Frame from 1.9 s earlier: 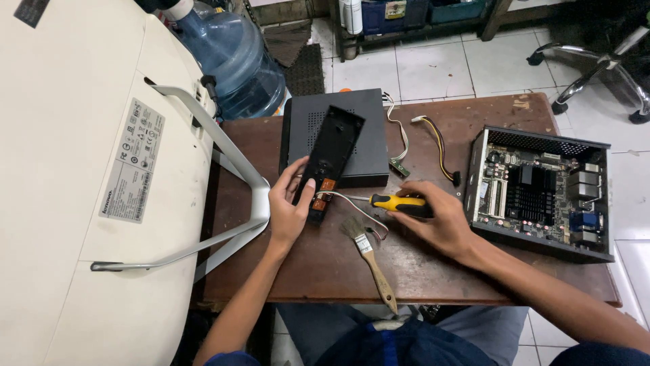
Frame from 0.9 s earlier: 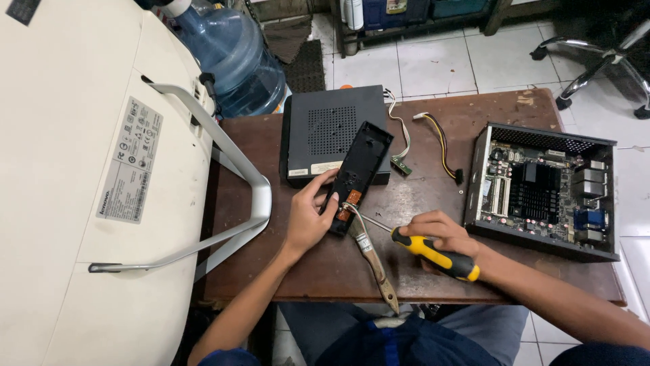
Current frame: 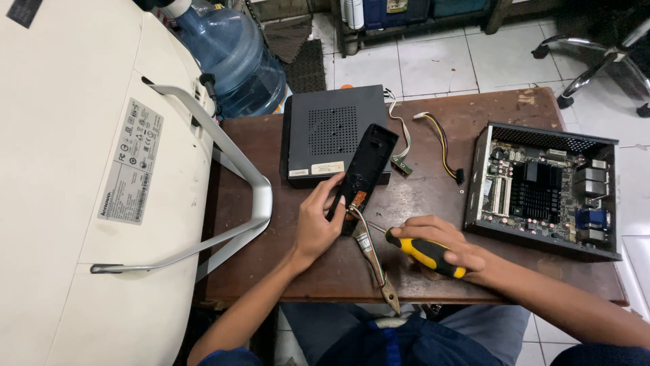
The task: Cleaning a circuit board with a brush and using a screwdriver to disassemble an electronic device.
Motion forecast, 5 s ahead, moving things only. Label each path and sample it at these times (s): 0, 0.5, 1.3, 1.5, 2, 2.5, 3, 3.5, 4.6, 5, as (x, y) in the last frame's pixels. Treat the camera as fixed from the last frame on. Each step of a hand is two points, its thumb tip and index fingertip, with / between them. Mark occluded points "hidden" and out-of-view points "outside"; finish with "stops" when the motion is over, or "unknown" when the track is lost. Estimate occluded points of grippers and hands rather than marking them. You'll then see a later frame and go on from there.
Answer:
black plastic front panel with small circuit board and wires: (365, 178) (352, 172) (350, 170) stops
yellow and black screwdriver: (408, 244) (400, 245) (400, 241) stops
left hand: (342, 199)/(345, 173) (336, 197)/(333, 170) stops
right hand: (427, 271)/(406, 235) (408, 269)/(428, 275) (409, 278)/(420, 280) (427, 285)/(419, 282) (418, 275)/(420, 275) (431, 280)/(424, 281) (423, 284)/(420, 281) (434, 280)/(423, 282) (424, 265)/(421, 271) (426, 278)/(422, 280)

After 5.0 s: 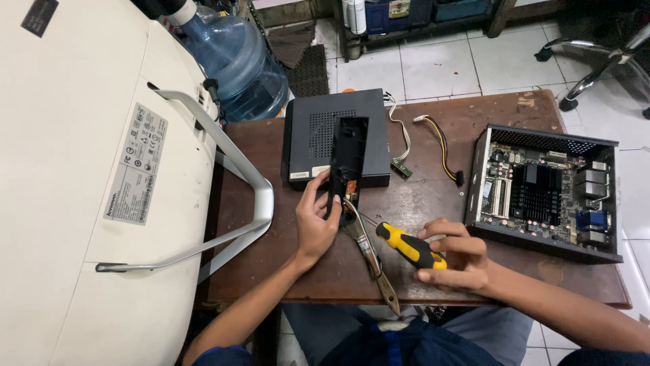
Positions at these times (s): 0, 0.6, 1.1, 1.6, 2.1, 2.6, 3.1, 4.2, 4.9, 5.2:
black plastic front panel with small circuit board and wires: (347, 170) (346, 169) (347, 169) (346, 168) (347, 169) (347, 169) (348, 168) (341, 164) (330, 158) (332, 158)
left hand: (335, 198)/(329, 170) (335, 198)/(327, 170) (335, 198)/(329, 170) (334, 197)/(327, 169) (336, 198)/(329, 170) (335, 198)/(329, 171) (336, 198)/(329, 170) (332, 195)/(324, 169) (323, 191)/(313, 165) (322, 190)/(312, 166)
right hand: (424, 279)/(420, 281) (435, 285)/(417, 279) (434, 280)/(420, 276) (427, 271)/(416, 272) (438, 264)/(420, 268) (411, 269)/(412, 276) (416, 273)/(413, 267) (425, 259)/(416, 260) (433, 257)/(423, 258) (429, 249)/(415, 251)

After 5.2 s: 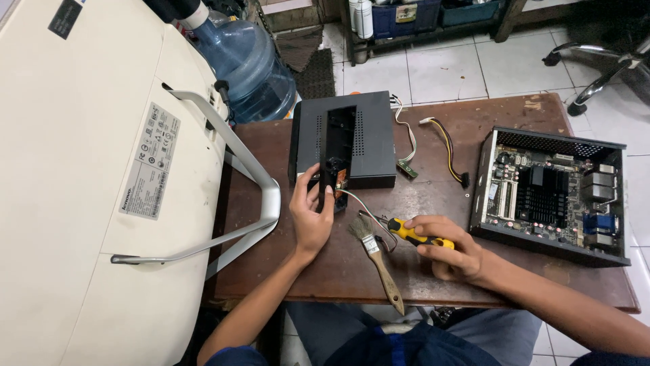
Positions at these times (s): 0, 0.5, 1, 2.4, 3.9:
black plastic front panel with small circuit board and wires: (338, 158) (341, 158) (341, 159) (333, 158) (393, 175)
yellow and black screwdriver: (406, 231) (403, 232) (407, 225) (397, 200) (335, 195)
left hand: (328, 189)/(319, 165) (328, 190)/(319, 166) (328, 190)/(320, 167) (326, 188)/(313, 163) (377, 199)/(375, 185)
right hand: (433, 248)/(419, 249) (426, 248)/(411, 250) (432, 245)/(414, 241) (410, 209)/(417, 201) (404, 208)/(404, 203)

